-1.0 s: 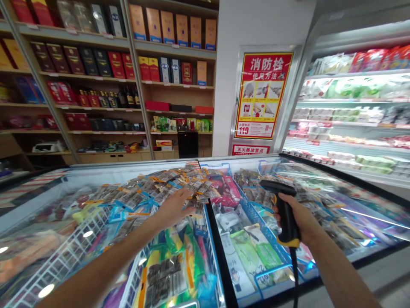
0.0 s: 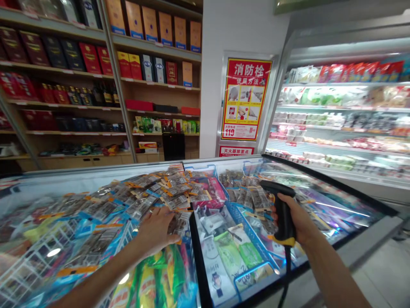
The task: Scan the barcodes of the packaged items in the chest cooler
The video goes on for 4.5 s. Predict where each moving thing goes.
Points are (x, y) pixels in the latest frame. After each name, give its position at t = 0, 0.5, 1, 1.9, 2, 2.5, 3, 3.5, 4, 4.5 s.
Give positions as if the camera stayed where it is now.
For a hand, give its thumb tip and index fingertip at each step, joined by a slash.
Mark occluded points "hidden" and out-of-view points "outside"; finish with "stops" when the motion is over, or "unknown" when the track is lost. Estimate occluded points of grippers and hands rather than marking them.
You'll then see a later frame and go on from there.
black and yellow barcode scanner: (283, 211) (293, 216) (289, 219) (278, 231) (282, 231) (279, 234) (276, 235) (271, 233) (269, 231) (269, 226)
clear snack packet with orange edge: hidden hidden (201, 175) (225, 181) (226, 181) (227, 180) (225, 180) (224, 181) (221, 183) (223, 180)
left hand: (176, 237)/(174, 220) (205, 193)/(208, 190) (206, 178)/(205, 177) (227, 174)/(225, 176) (227, 174)/(224, 177) (228, 174)/(226, 176) (227, 173)/(225, 176) (225, 173)/(223, 176) (223, 185)/(222, 178) (225, 179)/(224, 172)
right hand: (276, 196)/(275, 202) (287, 199)/(285, 205) (279, 201)/(278, 208) (268, 209)/(265, 217) (271, 209)/(268, 216) (269, 211)/(267, 219) (264, 212)/(263, 220) (261, 211)/(259, 220) (260, 208)/(260, 218) (261, 202)/(257, 210)

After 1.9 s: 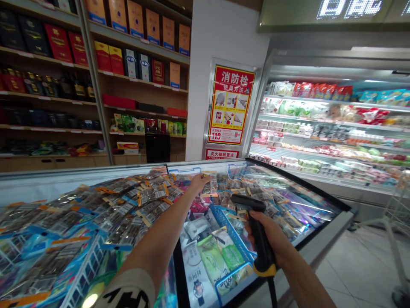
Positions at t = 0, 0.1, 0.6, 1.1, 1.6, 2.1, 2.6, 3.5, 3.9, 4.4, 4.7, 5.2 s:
black and yellow barcode scanner: (258, 233) (261, 232) (259, 235) (256, 236) (251, 235) (250, 233) (250, 228) (277, 216) (310, 227) (273, 219) (264, 217) (255, 222)
clear snack packet with orange edge: (210, 185) (211, 185) (212, 184) (210, 184) (209, 184) (206, 187) (208, 183) (219, 182) (242, 183) hidden hidden hidden
clear snack packet with orange edge: (160, 234) (160, 234) (160, 234) (160, 234) (160, 234) (160, 234) (160, 234) (160, 234) (160, 234) (160, 234) (160, 234) (179, 218)
left hand: (212, 178)/(210, 180) (212, 178)/(209, 180) (214, 177)/(211, 180) (212, 177)/(210, 180) (210, 177)/(208, 180) (208, 189)/(207, 181) (210, 183)/(209, 176) (219, 178)/(219, 176) (247, 186)/(240, 175) (201, 200)/(205, 194) (170, 225)/(175, 218) (190, 207)/(189, 199)
right hand: (249, 212)/(246, 219) (252, 211)/(249, 218) (250, 213)/(248, 222) (246, 214)/(245, 223) (242, 214)/(241, 222) (242, 210)/(241, 220) (243, 204)/(239, 213) (271, 198)/(269, 205) (305, 210)/(301, 213) (269, 202)/(266, 206) (260, 201)/(258, 207) (249, 204)/(246, 209)

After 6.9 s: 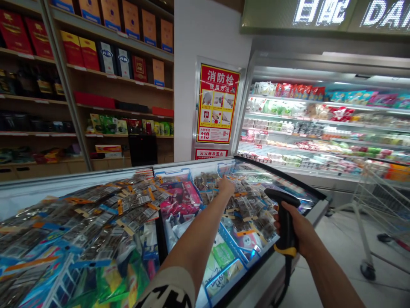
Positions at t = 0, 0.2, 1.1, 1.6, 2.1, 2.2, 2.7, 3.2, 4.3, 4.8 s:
black and yellow barcode scanner: (285, 220) (272, 220) (228, 225) (240, 236) (251, 261) (250, 260) (249, 263) (253, 262) (300, 253) (292, 258)
clear snack packet with orange edge: hidden hidden (166, 198) (193, 191) (216, 193) (217, 194) (215, 195) (219, 197) (249, 193) hidden
left hand: (234, 184)/(231, 176) (216, 184)/(215, 178) (172, 203)/(172, 201) (195, 185)/(195, 186) (214, 185)/(214, 184) (215, 185)/(215, 184) (213, 187)/(213, 185) (217, 187)/(217, 186) (247, 187)/(249, 181) (235, 196)/(239, 192)
right hand: (279, 202)/(276, 208) (266, 203)/(264, 209) (222, 207)/(221, 215) (233, 215)/(231, 223) (243, 233)/(241, 242) (243, 234)/(241, 242) (241, 235)/(237, 244) (244, 234)/(240, 243) (296, 230)/(295, 237) (287, 236)/(286, 243)

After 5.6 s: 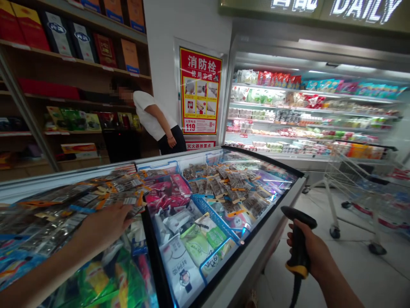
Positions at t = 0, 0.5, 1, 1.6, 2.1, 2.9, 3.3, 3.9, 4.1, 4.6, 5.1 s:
black and yellow barcode scanner: (299, 240) (294, 241) (274, 235) (248, 235) (222, 218) (225, 211) (253, 207) (246, 206) (237, 205) (243, 207) (225, 217)
clear snack packet with orange edge: (131, 205) (136, 219) (134, 226) (161, 196) (189, 178) (188, 178) (196, 176) hidden hidden hidden hidden
clear snack packet with orange edge: hidden hidden hidden hidden hidden hidden hidden hidden hidden (141, 208) (187, 178)
left hand: (134, 218)/(136, 212) (138, 225)/(134, 217) (127, 233)/(127, 226) (158, 198)/(160, 193) (185, 177)/(184, 174) (184, 178)/(185, 174) (194, 178)/(195, 173) (158, 186)/(163, 182) (142, 197)/(146, 195) (144, 199)/(141, 200) (184, 175)/(183, 178)
right hand: (290, 220)/(289, 226) (285, 224)/(284, 227) (265, 216)/(264, 220) (237, 214)/(239, 223) (216, 198)/(214, 205) (218, 193)/(217, 201) (247, 190)/(247, 197) (240, 191)/(240, 197) (232, 191)/(232, 196) (237, 191)/(236, 199) (218, 197)/(217, 207)

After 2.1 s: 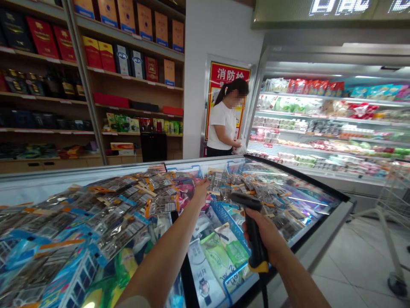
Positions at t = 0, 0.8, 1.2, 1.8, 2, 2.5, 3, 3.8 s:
black and yellow barcode scanner: (252, 231) (256, 224) (287, 226) (279, 223) (268, 220) (276, 224) (256, 230) (291, 223)
clear snack packet with orange edge: hidden hidden hidden hidden hidden (172, 205) (212, 183) (222, 178)
left hand: (211, 182)/(210, 178) (210, 183)/(210, 179) (219, 183)/(220, 179) (187, 186)/(191, 184) (173, 195)/(176, 193) (175, 197)/(173, 198) (210, 179)/(208, 182) (218, 175)/(216, 173)
right hand: (246, 208)/(243, 216) (249, 203)/(247, 212) (280, 206)/(279, 213) (272, 205)/(271, 212) (263, 203)/(262, 209) (269, 205)/(268, 213) (249, 208)/(247, 218) (284, 205)/(283, 212)

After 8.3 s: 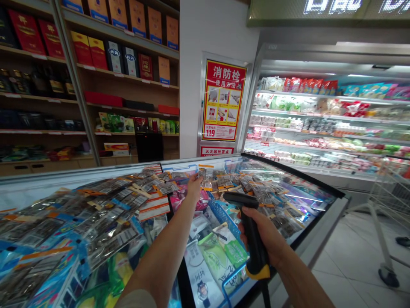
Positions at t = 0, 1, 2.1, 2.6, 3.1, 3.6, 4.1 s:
black and yellow barcode scanner: (251, 233) (251, 237) (276, 219) (292, 223) (269, 224) (257, 229) (245, 238)
clear snack packet with orange edge: (206, 178) (205, 177) (211, 179) (228, 181) hidden hidden hidden
left hand: (203, 177)/(200, 173) (205, 176)/(204, 176) (210, 175)/(208, 174) (229, 179)/(227, 173) (170, 189)/(170, 188) (198, 180)/(196, 181) (199, 175)/(197, 176)
right hand: (242, 208)/(240, 218) (241, 211)/(239, 221) (268, 199)/(268, 207) (284, 202)/(284, 210) (261, 203)/(259, 211) (249, 206)/(245, 214) (236, 212)/(233, 223)

